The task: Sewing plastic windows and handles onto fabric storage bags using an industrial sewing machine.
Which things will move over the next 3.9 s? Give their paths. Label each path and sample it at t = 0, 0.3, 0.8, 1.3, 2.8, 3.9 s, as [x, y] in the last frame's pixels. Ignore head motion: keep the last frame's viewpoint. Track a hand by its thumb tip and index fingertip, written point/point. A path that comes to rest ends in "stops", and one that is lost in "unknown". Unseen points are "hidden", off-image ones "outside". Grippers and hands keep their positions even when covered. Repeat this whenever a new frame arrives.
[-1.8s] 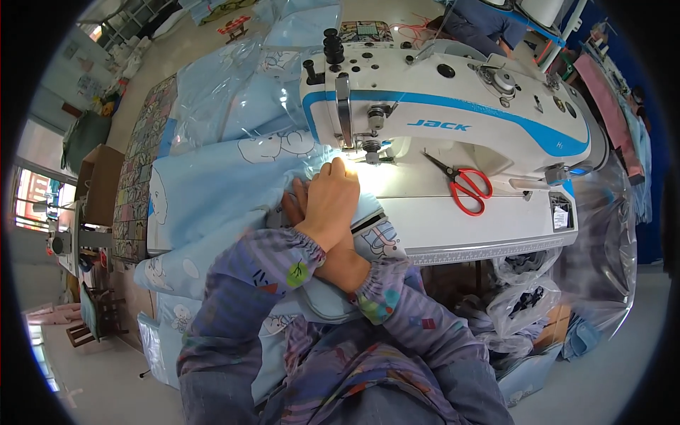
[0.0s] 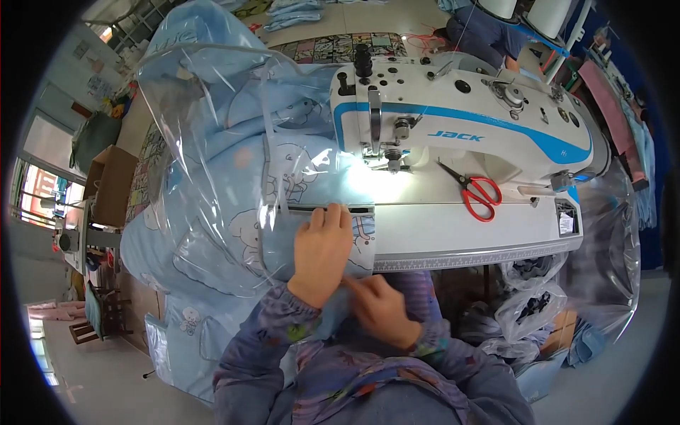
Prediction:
light blue printed fabric cover with clear plastic: [244, 175] [243, 183] [268, 200] [282, 207] [257, 188] [251, 182]
pale lavender fabric strap: hidden hidden hidden hidden [464, 245] [337, 194]
left hand: [341, 232]/[346, 206] [356, 244]/[360, 219] [345, 218]/[349, 198] [349, 217]/[349, 200] [379, 231]/[381, 216] [367, 239]/[366, 216]
right hand: [342, 316]/[335, 292] [350, 297]/[354, 260] [390, 299]/[392, 285] [495, 333]/[493, 339] [506, 241]/[501, 246] [375, 190]/[381, 196]

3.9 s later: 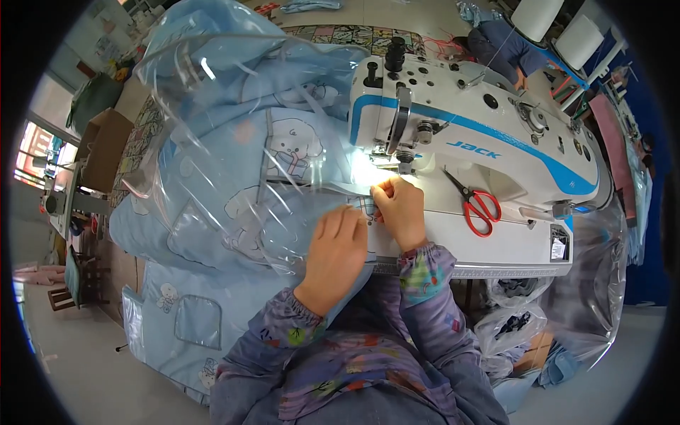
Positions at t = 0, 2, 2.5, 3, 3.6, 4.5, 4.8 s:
light blue printed fabric cover with clear plastic: [244, 165] [255, 160] [235, 176] [235, 176] [247, 177] [246, 183] [231, 201]
pale lavender fabric strap: [331, 188] [329, 167] hidden hidden hidden hidden hidden
left hand: [358, 237]/[361, 215] [369, 196]/[369, 187] [354, 232]/[356, 217] [314, 227]/[318, 211] [353, 236]/[353, 228] [184, 207]/[192, 188] [283, 351]/[272, 348]
right hand: [372, 189]/[376, 195] [417, 167]/[419, 164] [316, 286]/[306, 271] [341, 283]/[322, 272] [344, 287]/[348, 254] [325, 300]/[332, 260] [342, 292]/[342, 263]

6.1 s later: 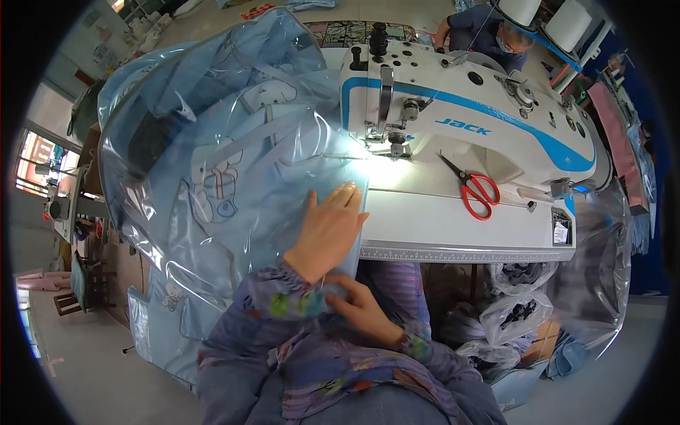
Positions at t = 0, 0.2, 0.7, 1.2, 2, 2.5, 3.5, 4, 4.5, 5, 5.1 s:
light blue printed fabric cover with clear plastic: [239, 175] [243, 175] [241, 168] [242, 171] [247, 167] [252, 151] [240, 159] [241, 156] [239, 157] [242, 162] [245, 159]
left hand: [361, 215]/[357, 195] [364, 215]/[363, 191] [361, 194]/[367, 170] [300, 193]/[301, 162] [361, 210]/[366, 182] [284, 194]/[275, 170] [209, 198]/[206, 185] [325, 265]/[330, 237] [339, 263]/[333, 231] [342, 260]/[342, 234] [338, 256]/[341, 234]
right hand: [326, 301]/[318, 284] [336, 304]/[328, 282] [333, 301]/[328, 290] [332, 304]/[337, 312] [357, 287]/[352, 271] [354, 260]/[351, 248] [484, 277]/[481, 275] [512, 262]/[517, 258] [551, 272]/[547, 271] [442, 281]/[447, 271] [381, 288]/[383, 278]

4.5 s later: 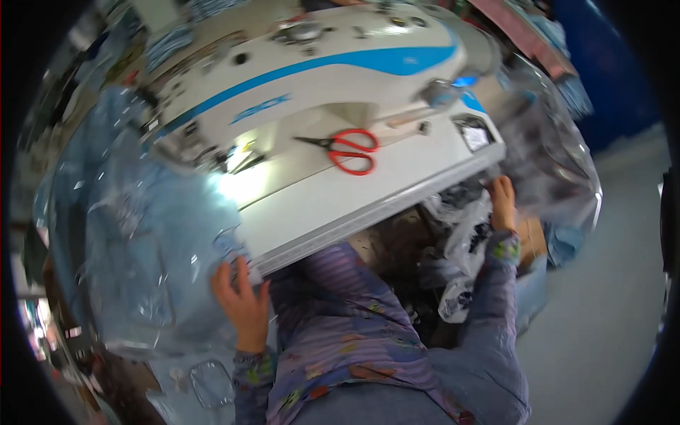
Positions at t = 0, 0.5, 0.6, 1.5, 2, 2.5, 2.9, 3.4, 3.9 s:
light blue printed fabric cover with clear plastic: [143, 239] [146, 243] [147, 239] [143, 233] [144, 226] [154, 226] [149, 249] [134, 250] [146, 247]
gray fabric strap: hidden hidden hidden hidden hidden hidden [352, 272] [152, 310] [176, 300]
left hand: [266, 284]/[240, 260] [263, 281]/[247, 260] [258, 279]/[248, 259] [256, 237]/[248, 214] [177, 252]/[164, 241] [167, 274]/[160, 267] [274, 274]/[261, 255] [214, 231]/[210, 215] [191, 235]/[196, 225]
right hand: [493, 180]/[489, 181] [372, 251]/[371, 239] [315, 287]/[312, 277] [281, 291]/[269, 267] [262, 249]/[251, 226] [314, 254]/[307, 233] [405, 203]/[402, 190] [196, 270]/[192, 258] [248, 247]/[251, 245]

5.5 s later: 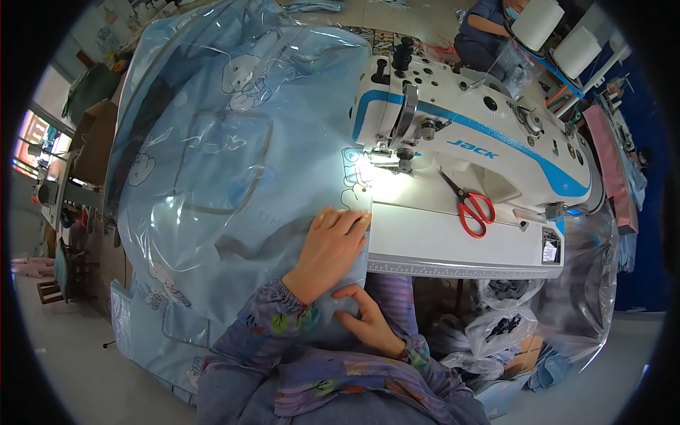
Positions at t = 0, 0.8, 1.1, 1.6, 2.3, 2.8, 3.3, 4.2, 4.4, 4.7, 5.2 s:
light blue printed fabric cover with clear plastic: [244, 170] [239, 156] [243, 164] [252, 191] [247, 159] [255, 181] [255, 181] [255, 181] [255, 181] [252, 166] [251, 147]
gray fabric strap: [271, 240] [274, 194] [285, 176] [294, 156] stops
red-handled scissors: [470, 205] [470, 205] [470, 205] [470, 205] [470, 205] [465, 203] [430, 288] [463, 240] [474, 217] stops
left hand: [361, 239]/[369, 214] [354, 198]/[368, 181] [358, 203]/[366, 192] [327, 307]/[345, 292] [318, 282]/[336, 268] [376, 295]/[385, 288] [378, 287]/[387, 287] [266, 304]/[265, 301] [293, 305]/[282, 306] [341, 273]/[356, 261] [333, 277]/[355, 265]
right hand: [339, 314]/[332, 298] [349, 262]/[353, 210] [357, 267]/[368, 221] [367, 298]/[367, 283] [359, 280]/[362, 252] [477, 217]/[478, 190] [428, 309]/[414, 290] [453, 249]/[451, 227] [451, 254]/[448, 230] [393, 260]/[391, 236] [372, 204]/[372, 179]

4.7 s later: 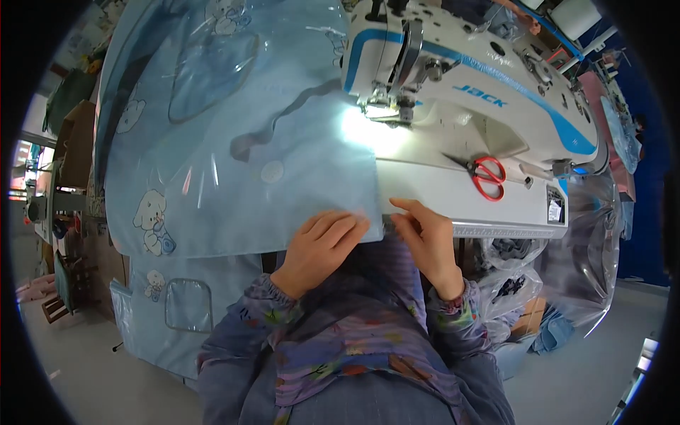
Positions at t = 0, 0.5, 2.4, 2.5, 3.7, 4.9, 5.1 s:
light blue printed fabric cover with clear plastic: [239, 133] [237, 114] [220, 119] [218, 121] [208, 191] [226, 172] [219, 175]
left hand: [345, 239]/[360, 225] [336, 244]/[359, 229] [232, 256]/[234, 246] [253, 270]/[254, 259] [244, 35]/[257, 18] [225, 195]/[219, 183] [153, 255]/[141, 255]
right hand: [399, 221]/[396, 195] [373, 162]/[371, 135] [294, 288]/[286, 264] [295, 285]/[288, 262] [338, 261]/[351, 225] [377, 190]/[375, 160] [371, 148]/[369, 128]

